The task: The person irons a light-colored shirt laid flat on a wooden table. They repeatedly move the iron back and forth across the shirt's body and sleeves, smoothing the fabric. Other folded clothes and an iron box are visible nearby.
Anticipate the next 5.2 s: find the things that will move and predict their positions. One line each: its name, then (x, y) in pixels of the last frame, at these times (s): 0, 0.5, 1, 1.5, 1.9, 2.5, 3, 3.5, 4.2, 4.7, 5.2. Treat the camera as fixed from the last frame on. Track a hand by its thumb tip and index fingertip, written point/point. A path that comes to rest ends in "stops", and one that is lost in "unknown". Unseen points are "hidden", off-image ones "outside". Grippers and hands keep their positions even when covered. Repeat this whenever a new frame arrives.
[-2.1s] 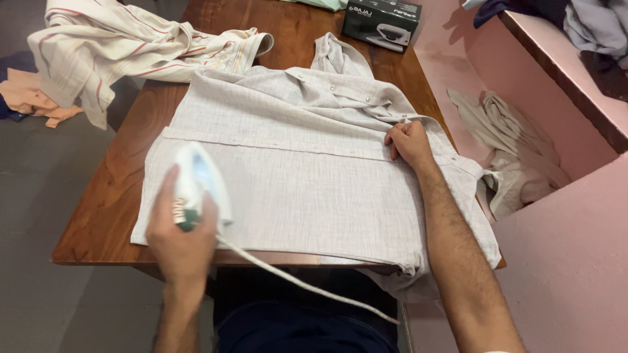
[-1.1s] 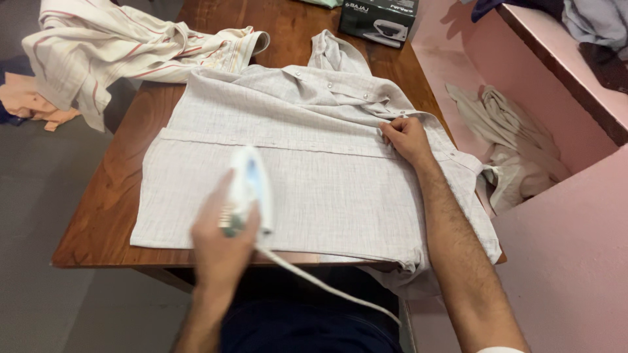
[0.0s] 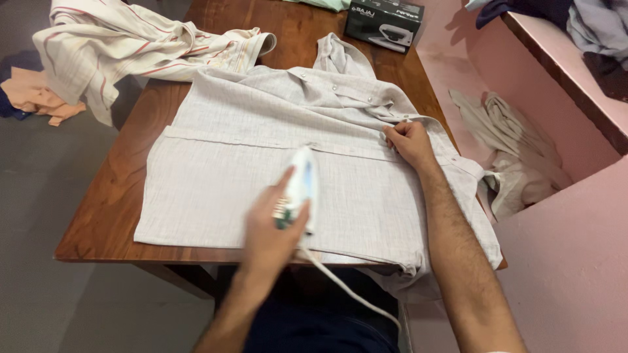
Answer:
white and blue electric iron: (297, 192) (181, 191) (263, 209) (354, 199) (357, 204) (357, 204) (342, 210) (370, 196) (378, 191) (377, 194) (372, 216)
left hand: (307, 213)/(291, 171) (186, 194)/(153, 162) (265, 230)/(247, 193) (427, 249)/(360, 165) (293, 144)/(262, 119) (292, 139)/(261, 120) (301, 141)/(277, 116) (299, 141)/(279, 116) (298, 142)/(283, 146) stops
right hand: (386, 129)/(389, 144) (386, 129)/(391, 143) (386, 129)/(389, 144) (385, 128)/(389, 143) (385, 131)/(389, 145) (348, 168)/(366, 157) (347, 193)/(335, 166) (342, 187)/(364, 170) (354, 167)/(377, 164) (351, 180)/(372, 163) (347, 218)/(360, 193)

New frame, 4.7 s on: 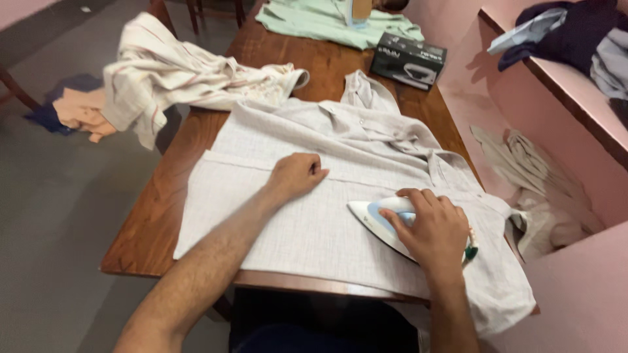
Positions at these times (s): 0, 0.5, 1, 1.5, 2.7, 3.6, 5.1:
white and blue electric iron: (404, 227) (399, 249) (402, 225) (430, 237) (370, 234) (377, 218) (389, 242)
right hand: (381, 213)/(403, 198) (378, 251)/(391, 226) (377, 212)/(401, 199) (408, 223)/(433, 208) (344, 224)/(362, 209) (364, 199)/(383, 184) (367, 243)/(376, 221)

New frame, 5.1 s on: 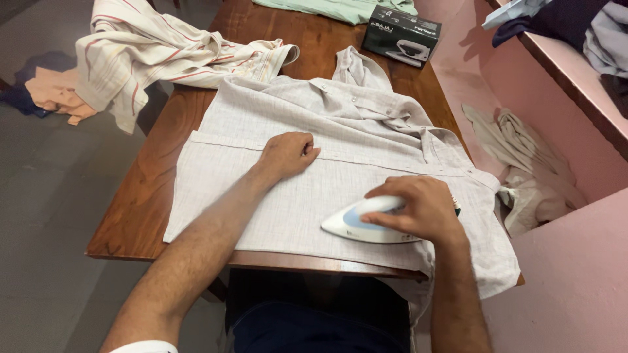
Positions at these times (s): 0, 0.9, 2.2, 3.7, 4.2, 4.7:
white and blue electric iron: (383, 220) (386, 202) (388, 215) (375, 211) (414, 213) (451, 210)
right hand: (362, 220)/(370, 199) (361, 188)/(379, 177) (367, 210)/(379, 192) (364, 195)/(377, 173) (401, 199)/(417, 177) (443, 193)/(459, 170)

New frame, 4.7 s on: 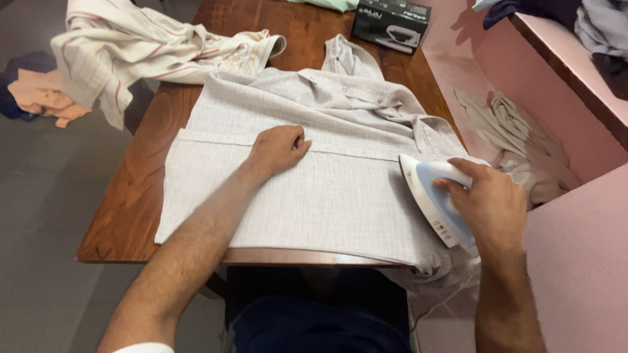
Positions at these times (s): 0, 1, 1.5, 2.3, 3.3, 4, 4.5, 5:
white and blue electric iron: (444, 199) (380, 209) (380, 209) (346, 205) (322, 202) (303, 197) (207, 190) (348, 201)
left hand: (309, 144)/(296, 147) (308, 144)/(296, 148) (395, 236)/(373, 214) (374, 233)/(370, 211) (337, 226)/(333, 210) (318, 215)/(313, 200) (214, 198)/(204, 186) (368, 217)/(367, 203)
right hand: (435, 183)/(450, 158) (394, 123)/(402, 145) (390, 134)/(395, 152) (392, 129)/(397, 147) stops

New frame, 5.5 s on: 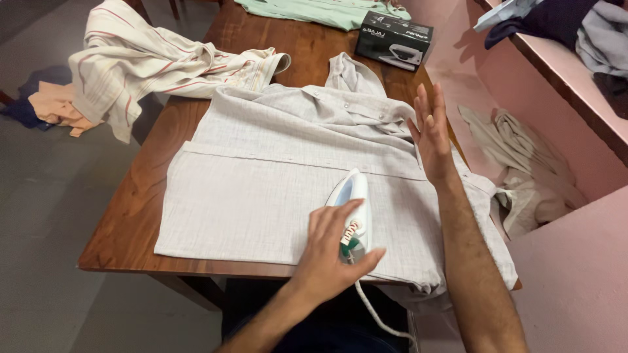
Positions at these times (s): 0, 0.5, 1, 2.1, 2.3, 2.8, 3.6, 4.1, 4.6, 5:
white and blue electric iron: (350, 214) (347, 219) (344, 215) (444, 229) (451, 228) (346, 226) (416, 225) (368, 225) (445, 222) (381, 224)
left hand: (380, 255)/(358, 204) (289, 129)/(285, 127) (298, 155)/(287, 159) stops
right hand: (430, 118)/(437, 84) (423, 141)/(410, 134) (326, 254)/(376, 206) (440, 234)/(482, 209) (455, 237)/(492, 212) (351, 240)/(370, 203) (423, 244)/(446, 213) (374, 241)/(393, 208) (449, 229)/(477, 204) (385, 239)/(406, 208)

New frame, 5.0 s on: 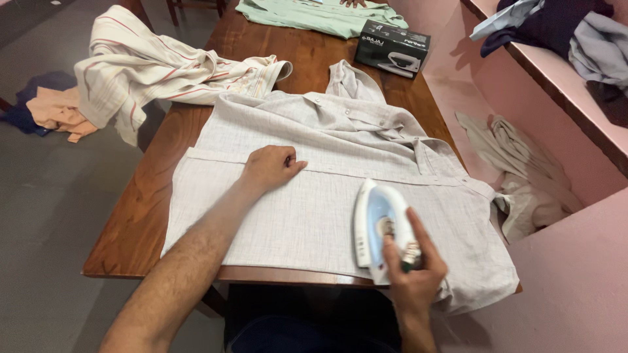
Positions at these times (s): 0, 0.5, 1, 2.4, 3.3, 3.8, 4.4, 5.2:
white and blue electric iron: (385, 229) (366, 228) (367, 224) (203, 220) (268, 217) (248, 216) (349, 227) (303, 219)
left hand: (304, 165)/(288, 168) (308, 170)/(292, 171) (412, 256)/(370, 211) (225, 233)/(196, 206) (284, 243)/(270, 208) (264, 238)/(246, 206) (368, 259)/(364, 220) (314, 243)/(304, 210)
right hand: (389, 244)/(409, 213) (432, 168)/(432, 155) (386, 144)/(393, 157) (389, 144)/(395, 161) (391, 144)/(396, 161) (389, 143)/(396, 160) (390, 145)/(396, 161) (409, 132)/(399, 155)

